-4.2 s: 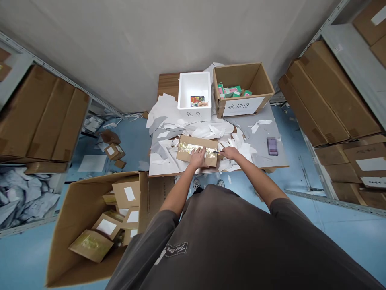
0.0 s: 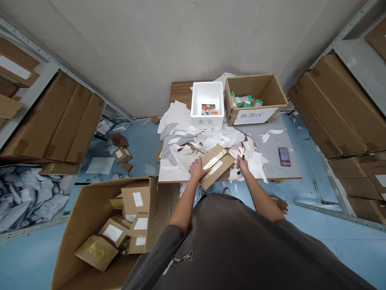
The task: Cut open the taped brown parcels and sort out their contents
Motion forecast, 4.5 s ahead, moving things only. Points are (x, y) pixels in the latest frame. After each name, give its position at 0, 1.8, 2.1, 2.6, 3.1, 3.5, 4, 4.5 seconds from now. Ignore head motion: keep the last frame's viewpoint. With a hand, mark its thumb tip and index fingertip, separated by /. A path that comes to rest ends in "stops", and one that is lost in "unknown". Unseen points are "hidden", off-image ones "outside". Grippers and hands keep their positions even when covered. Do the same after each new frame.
taped brown cardboard parcel: (215, 166) (203, 152) (207, 153) (209, 154) (210, 152) (211, 153) (212, 157) (213, 157)
yellow and black utility knife: (241, 160) (216, 158) (217, 153) (203, 144) (219, 163) (232, 167) (235, 151) (239, 167)
left hand: (209, 168)/(200, 157) (201, 164)/(198, 162) (205, 160)/(198, 142) (206, 160)/(197, 142) (206, 159)/(197, 142) (208, 160)/(197, 143) (215, 175)/(223, 162) (216, 174)/(221, 160)
right hand: (230, 158)/(231, 164) (210, 159)/(207, 154) (211, 151)/(212, 150) (198, 146)/(200, 138) (211, 166)/(213, 161) (227, 171)/(228, 163) (227, 158)/(236, 148) (236, 163)/(236, 167)

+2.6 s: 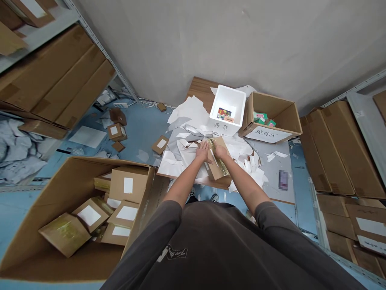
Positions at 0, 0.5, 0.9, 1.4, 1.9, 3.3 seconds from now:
yellow and black utility knife: (215, 147) (228, 171) (239, 178) (243, 163) (244, 179) (245, 183)
left hand: (213, 164)/(209, 143) (214, 163)/(208, 143) (215, 165)/(208, 145) (220, 182)/(229, 171) (220, 181)/(228, 168) (225, 173)/(230, 157)
right hand: (210, 148)/(212, 141) (219, 172)/(221, 167) (234, 181)/(235, 173) (234, 167)/(244, 160) (243, 175)/(241, 179) (247, 182)/(243, 184)

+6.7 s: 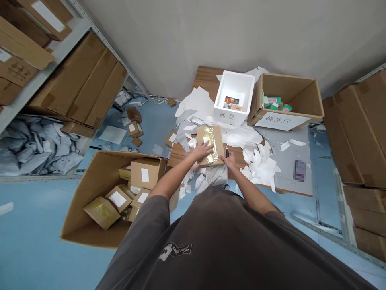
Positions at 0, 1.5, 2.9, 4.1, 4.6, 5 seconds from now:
taped brown cardboard parcel: (210, 146) (205, 151) (206, 151) (201, 149) (203, 149) (197, 150)
yellow and black utility knife: (227, 153) (236, 166) (227, 164) (252, 169) (256, 171) (256, 171)
left hand: (201, 161)/(212, 153) (214, 162)/(216, 149) (216, 152)/(215, 141) (197, 155)/(187, 148) (199, 156)/(189, 149) (181, 151)/(180, 150)
right hand: (220, 155)/(226, 152) (229, 163)/(233, 172) (222, 163)/(227, 163) (252, 163)/(251, 166) (234, 159)/(235, 156) (209, 157)/(212, 148)

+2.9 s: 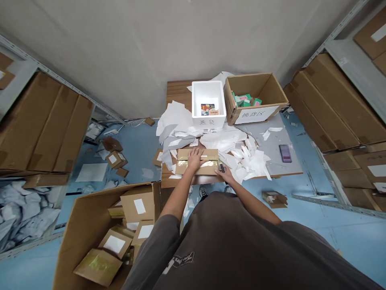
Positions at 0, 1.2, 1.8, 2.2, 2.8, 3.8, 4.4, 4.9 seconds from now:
taped brown cardboard parcel: (198, 162) (191, 162) (193, 161) (190, 163) (193, 162) (197, 163) (189, 162) (191, 163)
yellow and black utility knife: (222, 168) (246, 166) (251, 165) stops
left hand: (208, 160)/(204, 149) (191, 169)/(179, 164) (193, 168)/(181, 165) (173, 170)/(172, 168) (190, 174)/(189, 172) (187, 186)/(187, 186) (183, 187)/(183, 187) (183, 186)/(183, 186)
right hand: (217, 169)/(221, 168) (245, 160)/(244, 163) (227, 162)/(228, 158) (202, 167)/(203, 158) (204, 168)/(205, 155) (200, 167)/(196, 166) (187, 155)/(181, 144) (185, 169)/(190, 155)

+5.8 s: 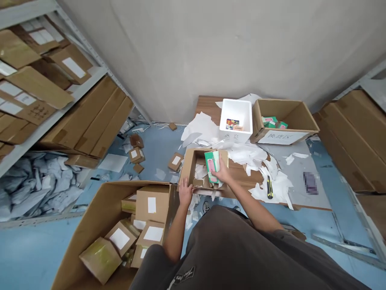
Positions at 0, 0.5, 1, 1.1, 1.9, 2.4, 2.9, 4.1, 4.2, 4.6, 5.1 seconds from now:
green and pink product box: (212, 167) (246, 171) (247, 179) (247, 179) (248, 185) (248, 183) (242, 181) (258, 184) stops
pink bottle with silver cap: hidden hidden (248, 175) (249, 176) (249, 182) (250, 179) (258, 177) (265, 157) (266, 156) stops
left hand: (193, 188)/(193, 188) (204, 184)/(204, 175) (251, 183)/(249, 170) (250, 185)/(249, 171) (253, 191)/(250, 176) (253, 186)/(248, 173) (251, 186)/(245, 176) (270, 177)/(257, 152) (271, 178)/(258, 152) (272, 176)/(260, 150) (276, 177)/(261, 148)
right hand: (212, 171)/(219, 153) (246, 174)/(247, 162) (247, 184)/(247, 174) (250, 184)/(249, 173) (254, 188)/(247, 177) (254, 184)/(247, 175) (267, 183)/(262, 171) (262, 168)/(267, 146) (264, 167)/(269, 146) (262, 167)/(269, 146) (266, 169)/(267, 146)

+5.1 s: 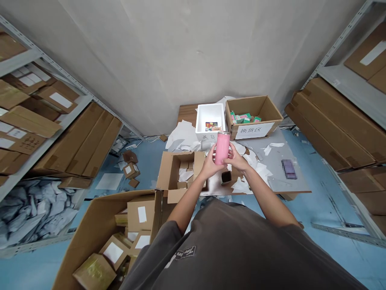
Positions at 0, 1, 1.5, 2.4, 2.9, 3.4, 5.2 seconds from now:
green and pink product box: (226, 177) (226, 177) (226, 177) (226, 177) (226, 177) (230, 178) (222, 171)
pink bottle with silver cap: (222, 148) (225, 150) (225, 152) (227, 167) (229, 169) (229, 170) hidden
left hand: (229, 167)/(217, 143) (230, 168)/(217, 145) (230, 171)/(217, 146) (221, 154)/(221, 146) (231, 161)/(226, 157) (231, 169)/(227, 159) (227, 180)/(222, 173)
right hand: (221, 161)/(224, 141) (223, 160)/(230, 141) (223, 162)/(229, 142) (229, 177)/(228, 157) (228, 178)/(229, 162) (229, 184)/(230, 166) (221, 178)/(222, 169)

